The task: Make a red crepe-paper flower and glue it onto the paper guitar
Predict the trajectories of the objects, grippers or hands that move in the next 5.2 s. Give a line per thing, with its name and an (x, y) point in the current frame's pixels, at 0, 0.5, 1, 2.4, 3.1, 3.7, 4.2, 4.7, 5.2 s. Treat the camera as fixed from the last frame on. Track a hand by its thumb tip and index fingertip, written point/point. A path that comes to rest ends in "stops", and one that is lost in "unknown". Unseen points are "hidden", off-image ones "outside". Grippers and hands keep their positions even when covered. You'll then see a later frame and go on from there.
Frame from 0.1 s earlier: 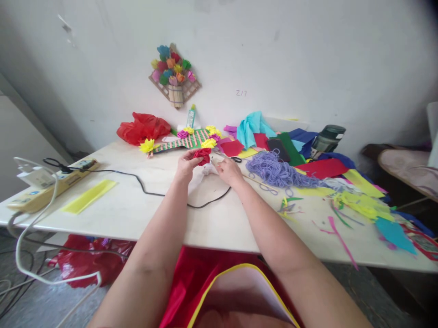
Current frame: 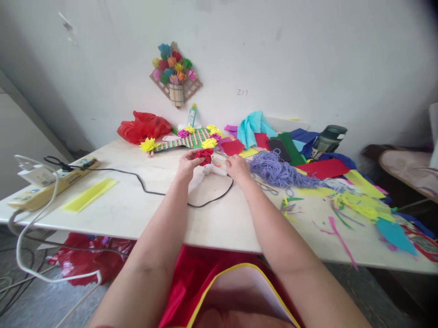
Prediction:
red crepe-paper flower: (204, 157) (206, 159) (208, 159) (211, 163) (213, 164) (215, 167) stops
thin wooden stick: hidden hidden (257, 175) (239, 160) (238, 161) (236, 163) stops
left hand: (205, 159)/(202, 150) (207, 161)/(205, 153) (208, 163)/(207, 154) (211, 166)/(210, 157) (213, 167)/(211, 158) (214, 171)/(215, 161) stops
right hand: (227, 162)/(226, 163) (240, 174)/(241, 170) (244, 175)/(242, 170) (230, 159)/(229, 160) (229, 160)/(228, 160) (228, 163)/(227, 162) stops

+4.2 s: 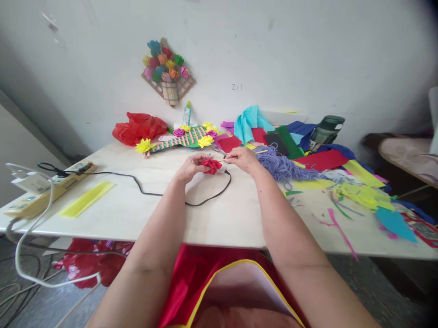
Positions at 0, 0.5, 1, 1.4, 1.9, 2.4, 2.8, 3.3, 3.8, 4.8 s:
thin wooden stick: (233, 159) (233, 161) (232, 161) (232, 160) (232, 160) (232, 159) (232, 159) (232, 160) (237, 155) (243, 168)
left hand: (211, 170)/(212, 159) (210, 170)/(212, 159) (211, 169)/(211, 156) (209, 168)/(211, 155) (208, 168)/(212, 156) (208, 167)/(211, 156) (209, 168)/(211, 156) (209, 168)/(211, 158) (206, 163)/(206, 153) (206, 161)/(203, 154)
right hand: (225, 160)/(224, 160) (225, 160)/(224, 161) (225, 160)/(224, 162) (225, 159)/(224, 160) (225, 159)/(224, 160) (225, 159)/(224, 160) (225, 159)/(224, 160) (224, 159)/(223, 161) (229, 155)/(229, 156) (237, 167)/(236, 168)

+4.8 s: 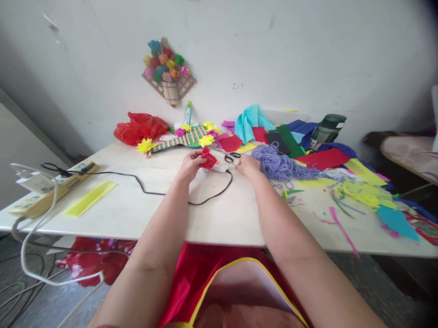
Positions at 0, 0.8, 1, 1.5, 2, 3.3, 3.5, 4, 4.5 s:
red crepe-paper flower: (208, 159) (208, 159) (208, 159) (209, 160) (210, 162) (212, 166) stops
thin wooden stick: (244, 167) (244, 168) (244, 169) (245, 168) (261, 162) (232, 158) stops
left hand: (207, 160)/(204, 153) (208, 160)/(204, 153) (208, 160)/(203, 152) (210, 161)/(206, 153) (211, 163)/(209, 153) (214, 167)/(213, 159) stops
right hand: (238, 167)/(237, 168) (240, 171)/(239, 167) (240, 170)/(238, 167) (242, 170)/(238, 167) (246, 162)/(246, 158) (221, 156)/(217, 154) (221, 157)/(215, 155) stops

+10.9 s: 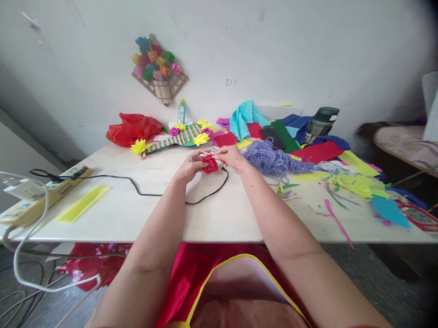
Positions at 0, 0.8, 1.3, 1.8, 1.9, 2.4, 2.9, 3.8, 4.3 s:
left hand: (209, 165)/(209, 152) (209, 164)/(208, 158) (210, 165)/(208, 158) (209, 155)/(207, 160) (210, 155)/(207, 161) (212, 158)/(208, 160) (211, 159)/(208, 161) (212, 164)/(209, 154) (210, 162)/(206, 156)

